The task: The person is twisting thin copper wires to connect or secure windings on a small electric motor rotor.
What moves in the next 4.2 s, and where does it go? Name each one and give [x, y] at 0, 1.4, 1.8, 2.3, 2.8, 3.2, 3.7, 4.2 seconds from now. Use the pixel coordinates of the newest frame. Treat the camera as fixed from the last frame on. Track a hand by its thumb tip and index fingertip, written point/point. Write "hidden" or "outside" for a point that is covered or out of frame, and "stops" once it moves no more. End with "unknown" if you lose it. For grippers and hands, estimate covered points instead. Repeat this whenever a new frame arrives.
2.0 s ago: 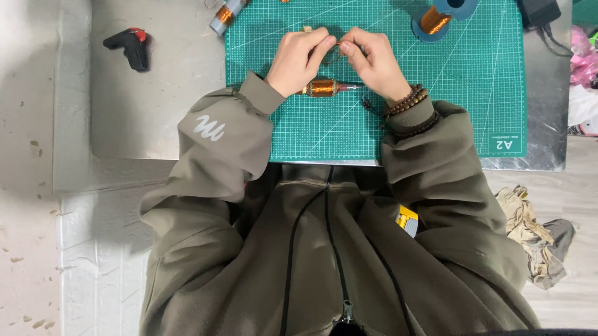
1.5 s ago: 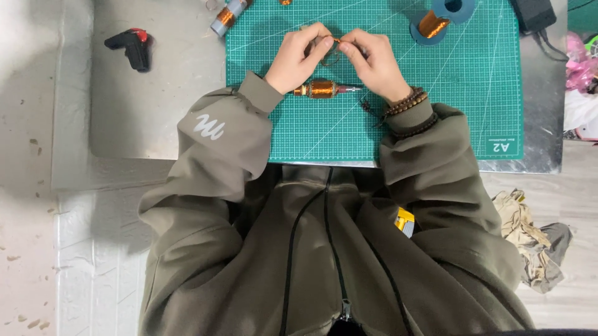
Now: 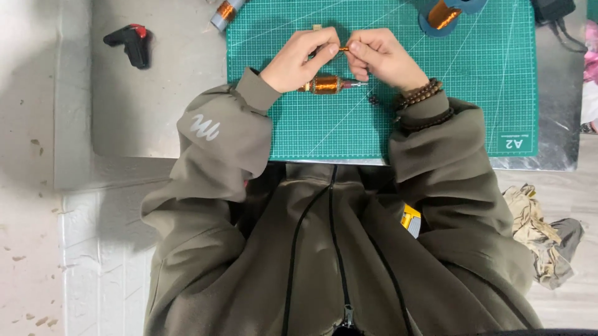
thick copper wire coil: [343, 49] [340, 34] [340, 36] [339, 31] [334, 31] [334, 28] [335, 31] [338, 32]
left hand: [338, 47]/[328, 60] [331, 34]/[333, 44] [335, 35]/[334, 48] [333, 28]/[327, 32] [329, 26]/[327, 31] [328, 25]/[330, 32] [330, 30]/[332, 32] [328, 30]/[330, 36]
right hand: [348, 46]/[358, 66] [348, 39]/[341, 52] [345, 41]/[338, 51] [340, 40]/[340, 44] [338, 40]/[339, 37] [339, 37]/[334, 47] [341, 38]/[338, 44] [346, 33]/[342, 41]

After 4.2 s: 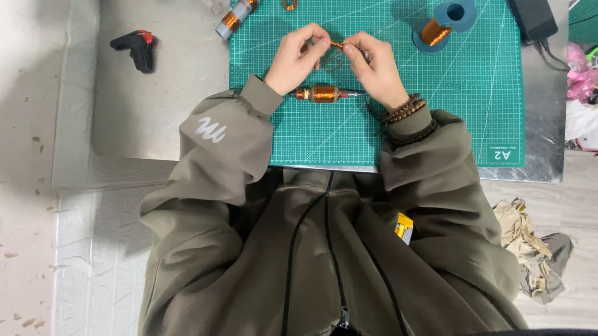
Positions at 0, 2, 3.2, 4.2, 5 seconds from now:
left hand: [328, 42]/[330, 48] [328, 46]/[327, 55] [333, 54]/[335, 58] [333, 48]/[328, 55] [338, 59]/[333, 67]
right hand: [345, 46]/[342, 53] [517, 82]/[531, 69] [347, 44]/[350, 62] [356, 43]/[349, 59] [355, 43]/[352, 50]

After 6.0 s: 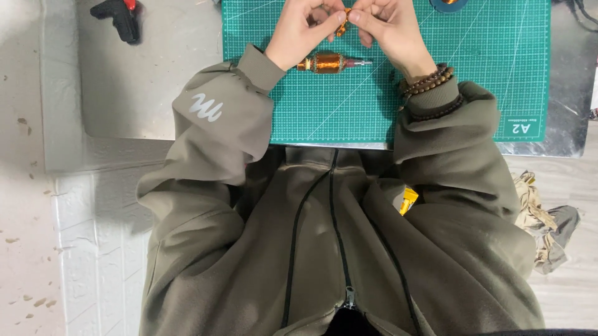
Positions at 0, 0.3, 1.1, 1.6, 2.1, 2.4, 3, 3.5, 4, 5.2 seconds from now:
thick copper wire coil: [344, 19] [342, 7] [348, 7] [345, 13] [344, 14] [345, 7] [343, 15] [309, 6] [317, 18] [331, 32]
thin copper wire loop: [338, 29] [338, 29] [338, 29] [338, 29] [338, 29] [338, 29] [338, 29] [338, 29] [343, 25] [343, 9]
left hand: [342, 17]/[343, 14] [336, 2]/outside [338, 8]/outside [342, 10]/[343, 13] [340, 13]/[343, 12] [336, 13]/[345, 5] [335, 10]/[333, 18] [307, 1]/[305, 1] [320, 24]/[316, 14] [335, 19]/outside
right hand: [351, 13]/[347, 22] [341, 17]/[334, 12] [347, 14]/[337, 16] [341, 21]/[335, 32] [343, 23]/[337, 33] [349, 15]/[343, 15] [353, 8]/[349, 13] [339, 29]/[338, 12] [341, 33]/[346, 24] [347, 19]/outside

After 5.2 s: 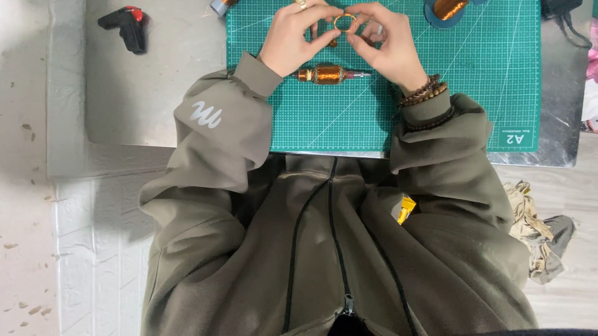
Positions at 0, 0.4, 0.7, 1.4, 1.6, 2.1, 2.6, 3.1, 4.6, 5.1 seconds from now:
thin copper wire loop: [345, 22] [345, 27] [345, 27] [350, 33] [352, 30] [356, 37] [359, 29] [355, 45] [351, 39] [352, 38]
left hand: [336, 32]/[339, 14] [338, 34]/[343, 16] [340, 34]/[344, 17] [346, 38]/[344, 32] [346, 40]/[345, 34] [346, 38]/[346, 38] [346, 35]/[343, 33] [345, 44]/[339, 49] [345, 42]/[345, 38] [348, 39]/[343, 48]
right hand: [348, 32]/[346, 12] [346, 33]/[348, 17] [347, 33]/[348, 18] [356, 29]/[354, 40] [359, 31]/[357, 42] [366, 33]/[365, 49] [353, 41]/[357, 48] [346, 54]/[359, 61] [350, 38]/[357, 55] [355, 36]/[357, 52]

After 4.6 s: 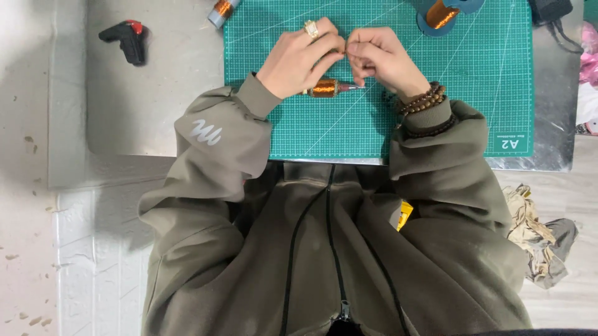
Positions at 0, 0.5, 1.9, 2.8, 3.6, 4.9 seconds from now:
left hand: [340, 51]/[340, 47] [344, 48]/[339, 57] [340, 54]/[339, 53] [341, 43]/[340, 44] [342, 51]/[345, 30] [336, 44]/[335, 47]
right hand: [346, 47]/[353, 63] [350, 45]/[352, 60] [348, 50]/[347, 63] [348, 41]/[348, 46] [349, 35]/[347, 52] [340, 51]/[343, 55]

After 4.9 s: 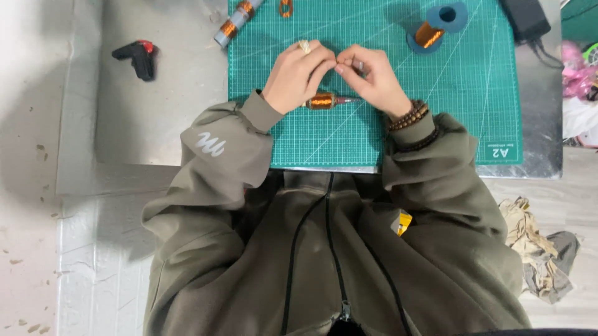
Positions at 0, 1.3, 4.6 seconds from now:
left hand: [330, 58]/[330, 61] [331, 61]/[330, 67] [326, 50]/[318, 67]
right hand: [335, 65]/[338, 69] [338, 61]/[337, 55] unknown

